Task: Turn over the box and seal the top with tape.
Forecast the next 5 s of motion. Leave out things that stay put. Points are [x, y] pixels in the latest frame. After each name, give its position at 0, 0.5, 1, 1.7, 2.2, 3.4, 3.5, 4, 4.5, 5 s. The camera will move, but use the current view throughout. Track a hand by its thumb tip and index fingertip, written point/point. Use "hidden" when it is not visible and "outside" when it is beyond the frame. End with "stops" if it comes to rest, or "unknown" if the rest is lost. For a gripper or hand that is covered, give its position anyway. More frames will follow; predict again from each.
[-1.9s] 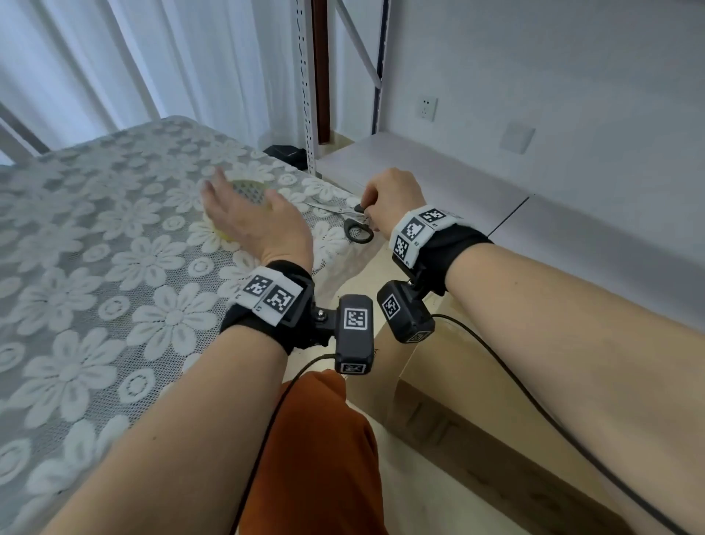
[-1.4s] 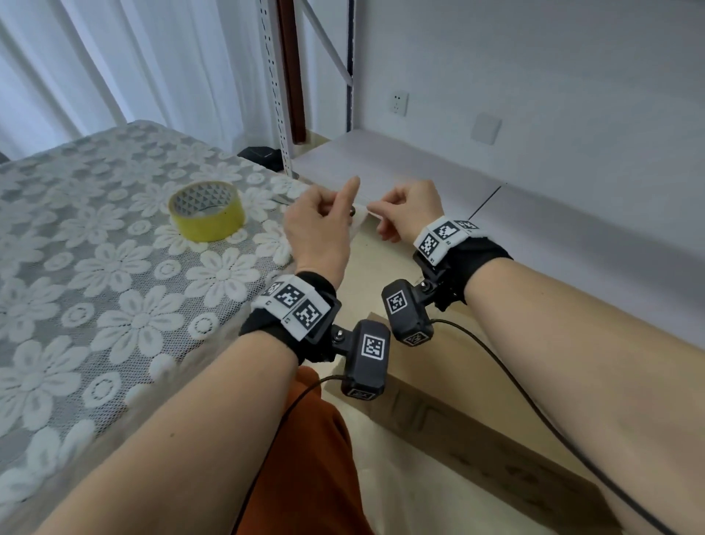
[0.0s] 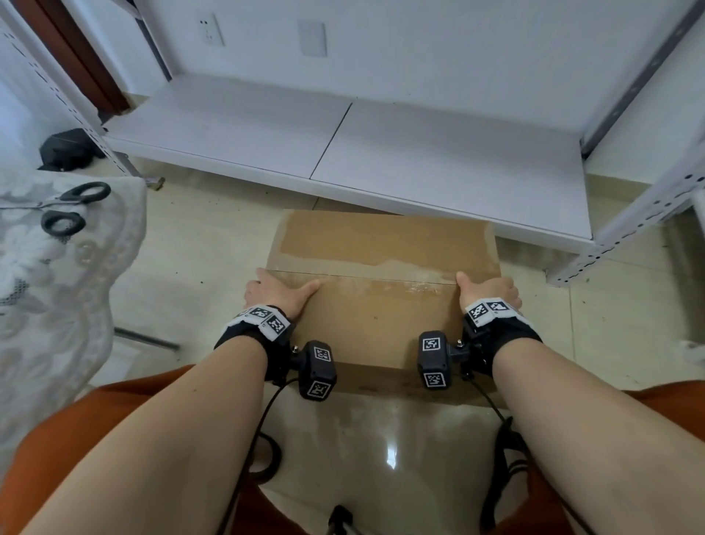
brown cardboard box: [380, 296] [382, 309] [374, 335] [373, 336] [361, 276] [347, 280] [340, 279] [344, 277] [310, 279] [330, 291]
left hand: [320, 281]/[264, 279] [294, 285]/[268, 313] [223, 222]/[208, 236] [276, 247]/[228, 225] [328, 308]/[299, 294] [325, 289]/[278, 295] [325, 291]/[279, 288] [323, 293]/[263, 310] [263, 300]/[272, 310] [276, 300]/[310, 312]
right hand: [461, 274]/[505, 285] [492, 283]/[494, 304] [504, 230]/[503, 227] [470, 231]/[503, 228] [448, 296]/[469, 288] [412, 337]/[416, 349] [397, 352]/[400, 356] [434, 285]/[443, 292] [404, 210]/[398, 231] [313, 198]/[314, 223]

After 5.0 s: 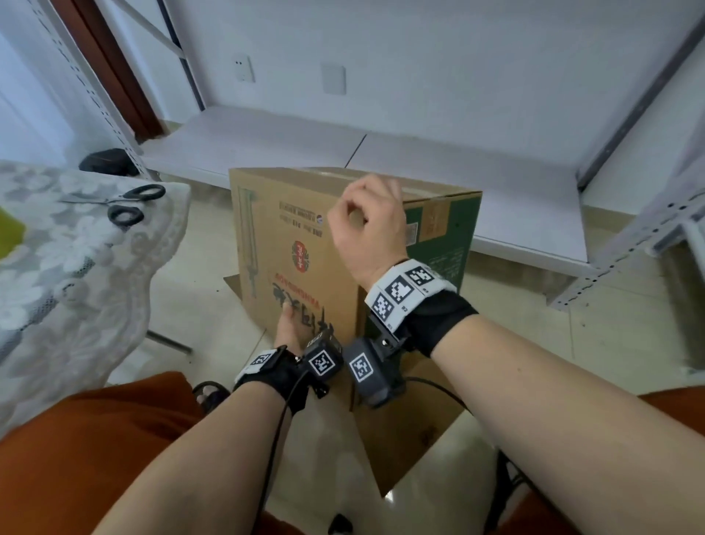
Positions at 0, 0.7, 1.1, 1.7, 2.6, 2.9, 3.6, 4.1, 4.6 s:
yellow tape roll: [9, 233] [9, 233] [9, 233] [9, 233] [9, 233] outside [301, 194] [334, 255] [310, 246]
left hand: [293, 299]/[323, 314] [343, 311]/[295, 293] [314, 286]/[270, 299] [308, 297]/[276, 267] [129, 200]/[139, 181] [51, 213]/outside [264, 189]/[271, 182] [326, 221]/[327, 249] [270, 216]/[293, 226]
right hand: [339, 198]/[338, 221] [428, 280]/[443, 264] [434, 265]/[441, 276] [436, 289]/[447, 307] [226, 232]/[242, 243] [219, 231]/[220, 239] [263, 218]/[289, 166] [305, 269]/[323, 249] [302, 227]/[298, 232]

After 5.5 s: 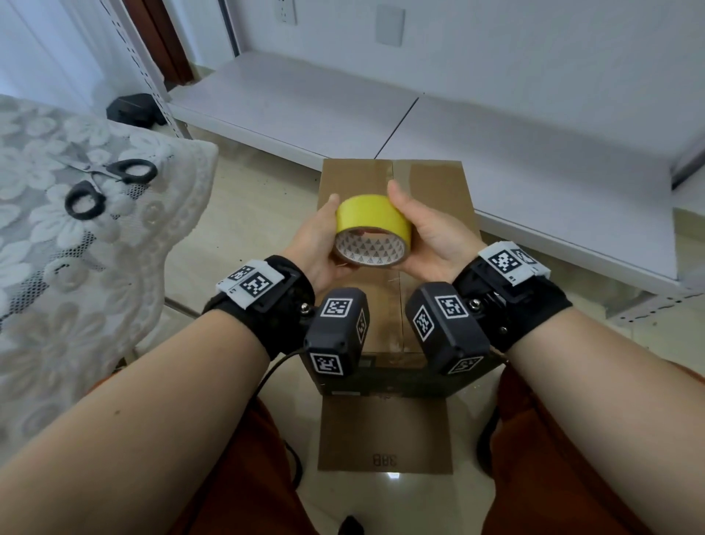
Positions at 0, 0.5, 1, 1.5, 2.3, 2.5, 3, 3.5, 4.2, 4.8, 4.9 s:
yellow tape roll: [372, 231] [380, 223] [389, 234] [400, 235] [397, 226] [394, 227] [394, 224] [390, 224] [392, 226] [382, 225] [382, 227]
left hand: [338, 191]/[359, 220] [368, 185]/[379, 204] [374, 189]/[380, 220] [413, 274]/[400, 194] [400, 268]/[390, 191] [402, 273]/[391, 193] [396, 270]/[386, 189] [400, 278]/[387, 192] [415, 276]/[392, 205] [404, 276]/[383, 199] [405, 276]/[383, 201]
right hand: [384, 187]/[366, 209] [408, 196]/[386, 212] [386, 197]/[383, 198] [384, 196]/[380, 221] [387, 207]/[379, 221] [383, 218]/[379, 226] [378, 228]/[370, 219] [375, 235]/[369, 225] [376, 230]/[370, 226] [381, 238]/[368, 229] [383, 238]/[367, 230]

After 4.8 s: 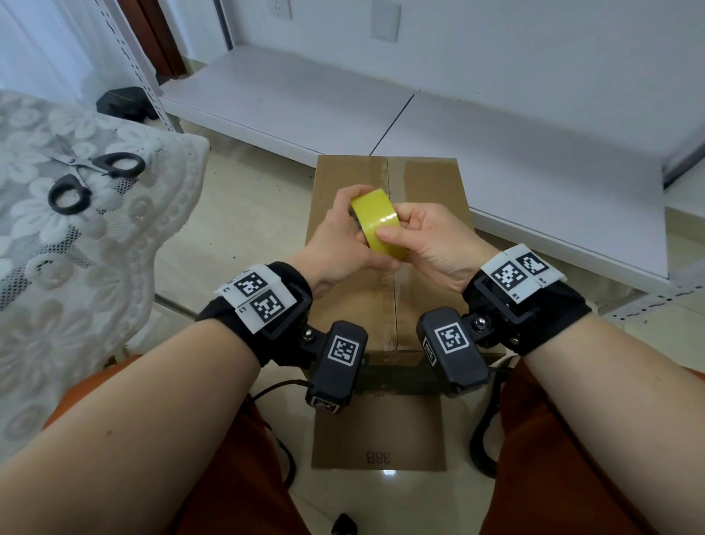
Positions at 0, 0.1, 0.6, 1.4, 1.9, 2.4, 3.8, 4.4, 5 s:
yellow tape roll: [377, 222] [376, 224] [375, 224] [375, 232] [374, 230] [379, 239] [369, 260] [369, 260] [371, 254]
left hand: [398, 273]/[377, 195] [399, 273]/[377, 198] [397, 270]/[374, 201] [394, 275]/[376, 210] [398, 267]/[374, 210] [399, 260]/[382, 219] [363, 221]/[381, 239] [366, 231]/[374, 240] [362, 218]/[378, 231]
right hand: [375, 235]/[362, 225] [376, 235]/[361, 227] [370, 228]/[363, 236] [376, 230]/[356, 234] [378, 224]/[359, 233] [381, 230]/[359, 234] [378, 236]/[376, 228] [378, 238]/[380, 236] [382, 226]/[386, 227]

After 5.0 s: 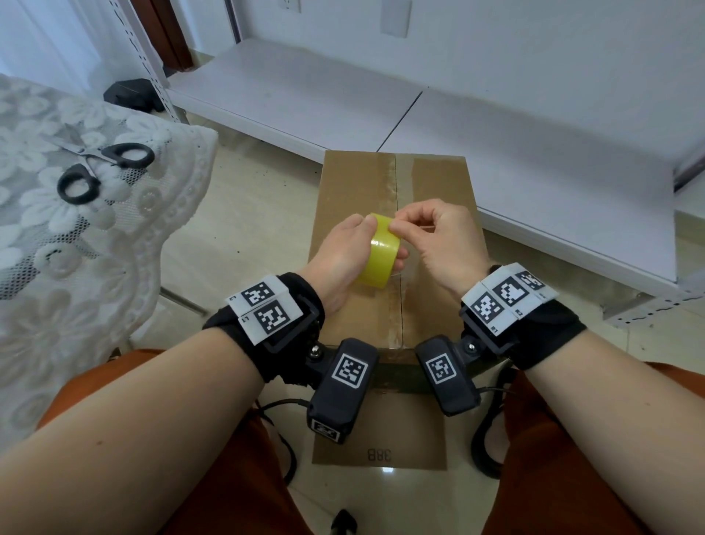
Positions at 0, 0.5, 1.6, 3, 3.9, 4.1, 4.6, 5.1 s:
yellow tape roll: [379, 252] [378, 254] [375, 257] [380, 264] [385, 267] [383, 271] stops
left hand: [370, 215]/[386, 229] [368, 219]/[387, 232] [371, 212]/[386, 230] [379, 250]/[392, 246] [386, 252]/[394, 250] [386, 251]/[394, 254] [384, 232]/[392, 253] [391, 233]/[393, 255]
right hand: [391, 224]/[395, 225] [389, 228]/[392, 229] [390, 236]/[394, 237] [399, 227]/[397, 233] [401, 223]/[405, 228] [398, 228]/[400, 223] [390, 240]/[394, 240] [418, 225]/[420, 230]

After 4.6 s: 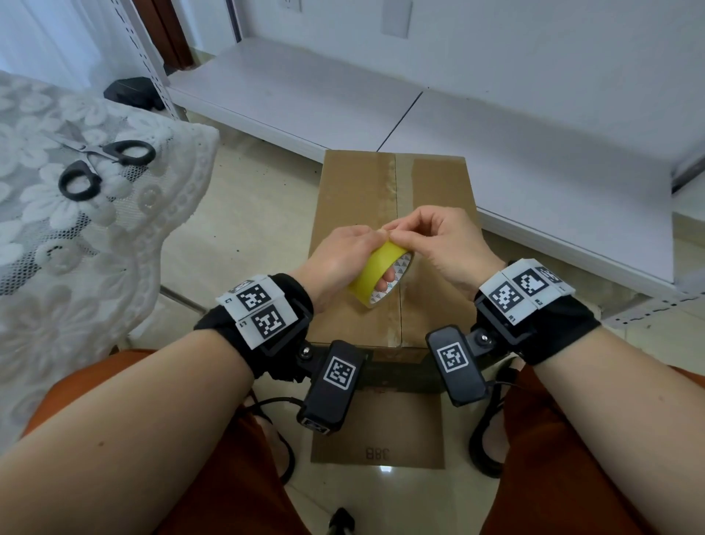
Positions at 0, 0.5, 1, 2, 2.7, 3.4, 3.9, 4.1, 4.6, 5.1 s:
yellow tape roll: [381, 271] [381, 273] [379, 253] [382, 257] [382, 258] [398, 272] [405, 268] [403, 256] [391, 252] [388, 252]
left hand: [384, 230]/[392, 251] [391, 231]/[394, 253] [378, 210]/[381, 228] [381, 213]/[386, 231] [383, 214]/[387, 235] [401, 214]/[393, 259] [407, 214]/[391, 259] [408, 205]/[390, 252] [399, 209]/[373, 250] [398, 208]/[371, 249]
right hand: [390, 239]/[395, 239] [418, 224]/[420, 228] [444, 254]/[448, 266] [430, 270]/[431, 272] [406, 322]/[410, 322] [383, 257]/[385, 257] [386, 268]/[386, 253] [392, 272]/[392, 244] [389, 266]/[367, 225] [383, 257]/[372, 233]

